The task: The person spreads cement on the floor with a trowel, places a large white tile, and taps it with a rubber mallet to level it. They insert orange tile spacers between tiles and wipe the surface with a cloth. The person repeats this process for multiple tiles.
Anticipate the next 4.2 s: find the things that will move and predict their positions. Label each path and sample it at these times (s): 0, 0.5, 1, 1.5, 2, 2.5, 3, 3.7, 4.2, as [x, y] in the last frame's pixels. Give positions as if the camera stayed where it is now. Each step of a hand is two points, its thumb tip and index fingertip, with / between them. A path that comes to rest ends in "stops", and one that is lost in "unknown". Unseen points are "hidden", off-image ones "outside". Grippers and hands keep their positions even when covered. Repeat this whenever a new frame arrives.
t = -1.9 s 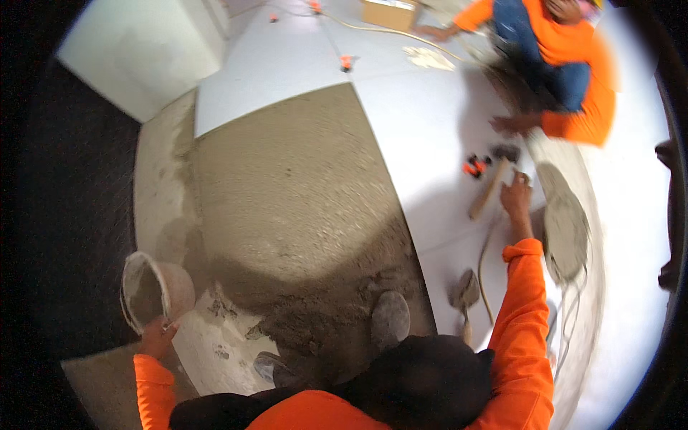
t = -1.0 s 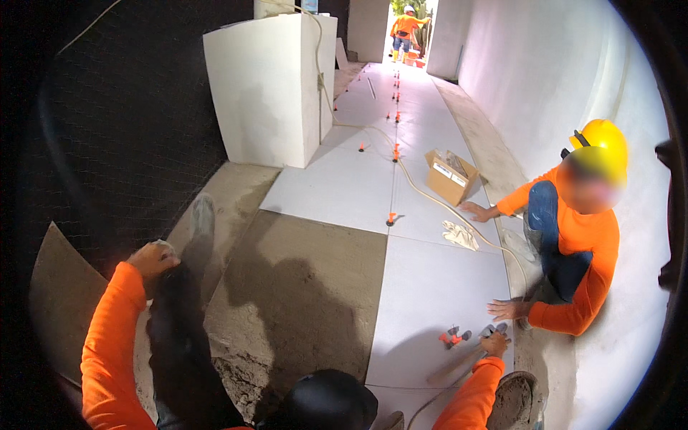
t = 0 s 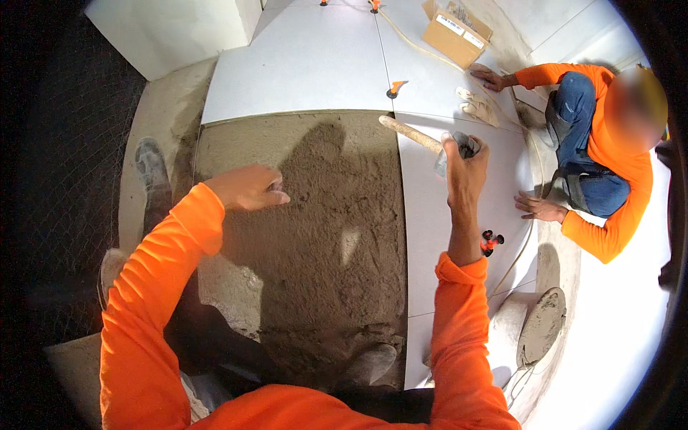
rubber mallet with wooden handle: [432, 144] [417, 130] [414, 125] [414, 139] [412, 139] [435, 166] [406, 144] [418, 156] [397, 141]
left hand: [285, 202]/[267, 195] [296, 175]/[290, 157] [308, 145]/[299, 129] [353, 103]/[359, 88] [369, 83]/[389, 84] [369, 87]/[387, 88] [371, 86]/[389, 87] [368, 84]/[388, 83] [366, 88]/[384, 88]
right hand: [448, 138]/[469, 141] [429, 119]/[454, 125] [418, 111]/[442, 118] [429, 127]/[442, 137] [430, 131]/[445, 139] [440, 145]/[442, 155] [419, 137]/[434, 145] [415, 137]/[432, 142] [405, 145]/[423, 148]

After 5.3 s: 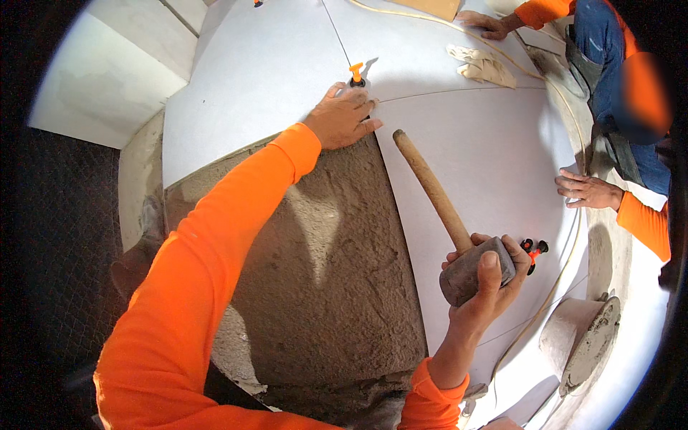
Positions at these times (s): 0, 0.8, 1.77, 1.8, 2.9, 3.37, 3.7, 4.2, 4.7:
rubber mallet with wooden handle: [454, 228] [470, 237] [465, 236] [465, 237] [133, 336] [127, 335] [127, 335] [131, 327] [367, 346]
left hand: [376, 124]/[374, 104] [362, 115]/[377, 91] [373, 123]/[383, 98] [377, 124]/[385, 100] [128, 331]/[146, 331] [116, 326]/[136, 323] [116, 326]/[136, 323] [126, 322]/[146, 318] [388, 362]/[398, 348]
right hand: [490, 252]/[506, 238] [500, 260]/[514, 247] [496, 266]/[510, 251] [496, 267]/[510, 253] [367, 97]/[397, 96] [365, 98]/[402, 93] [369, 94]/[405, 91] [371, 97]/[401, 97] [369, 407]/[388, 348]

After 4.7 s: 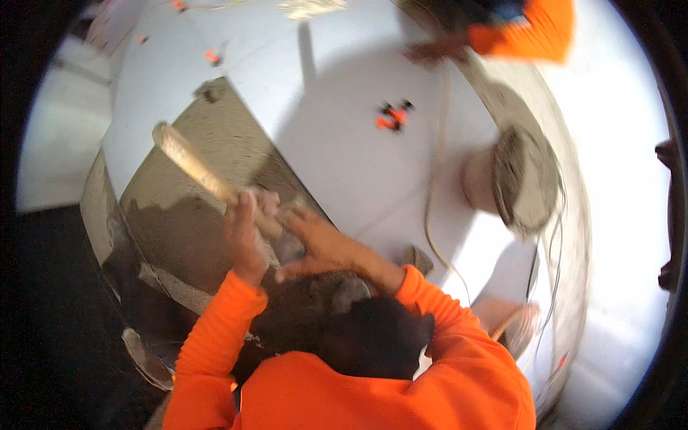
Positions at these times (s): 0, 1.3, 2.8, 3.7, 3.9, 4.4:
cement trowel: [418, 261] [269, 99] [231, 103] [222, 85] [227, 72] [239, 78]
left hand: [239, 194]/[261, 196] [186, 292]/[181, 279] [176, 309]/[169, 287] [179, 308]/[173, 287] stops
right hand: [283, 279]/[273, 214] [292, 120]/[292, 106] [248, 105]/[266, 113] [240, 90]/[237, 84] [253, 73]/[255, 68] [260, 94]/[265, 84]

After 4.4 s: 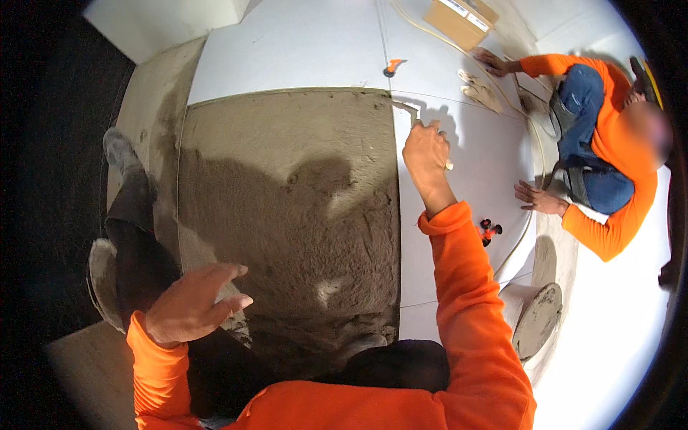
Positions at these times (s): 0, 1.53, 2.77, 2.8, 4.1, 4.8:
cement trowel: [413, 113] [481, 247] [372, 125] [366, 126] [386, 139] [378, 98]
left hand: [246, 304]/[237, 268] [244, 263]/[233, 238] [248, 294]/[239, 265] [248, 293]/[239, 265] [254, 295]/[244, 266] [259, 300]/[250, 267]
right hand: [414, 139]/[420, 132] [499, 276]/[491, 283] [364, 134]/[363, 147] [364, 131]/[358, 146] [386, 139]/[383, 144] [373, 101]/[389, 114]

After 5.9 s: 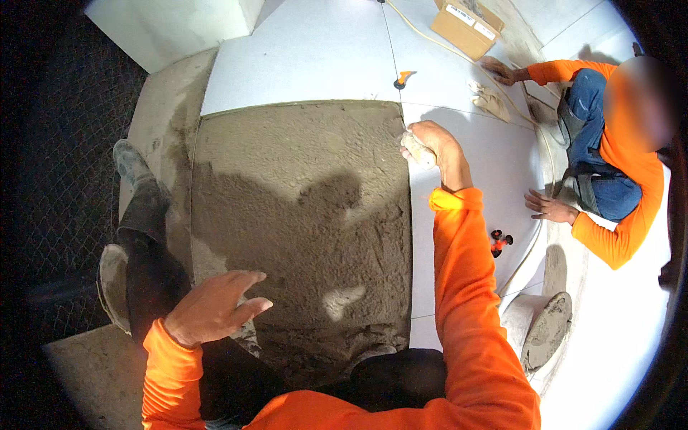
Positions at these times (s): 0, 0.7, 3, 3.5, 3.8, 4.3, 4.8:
cement trowel: [404, 134] [429, 255] hidden hidden hidden hidden hidden
large white floor tile: [97, 376] [97, 376] [95, 363] [94, 381] [93, 394] hidden [110, 384]
left hand: [266, 308]/[260, 275] [265, 274]/[253, 249] unknown
right hand: [412, 122]/[404, 129] [435, 281]/[434, 281] [99, 308]/[101, 294] [37, 293]/[37, 277] [40, 305]/[38, 291] unknown

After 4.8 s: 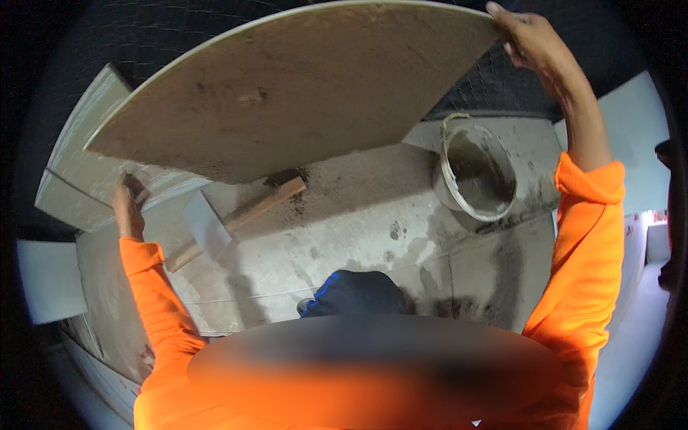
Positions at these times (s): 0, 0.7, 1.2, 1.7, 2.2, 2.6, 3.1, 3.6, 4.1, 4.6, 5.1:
large white floor tile: [290, 95] [336, 169] [344, 255] [419, 293] [558, 425] [610, 373] [534, 317] [503, 302] [505, 291] stops
left hand: [121, 165]/[138, 170] [155, 213]/[157, 224] [192, 251]/[204, 258] [202, 322]/[222, 312] [394, 347]/[415, 312] [633, 188]/[605, 154] [507, 233]/[497, 234] [476, 223]/[460, 222] [479, 201]/[462, 195] [483, 206]/[468, 201] [484, 210]/[466, 204]
right hand: [492, 12]/[500, 41] [507, 124]/[521, 143] [478, 197]/[499, 203] [556, 240]/[566, 249] unknown

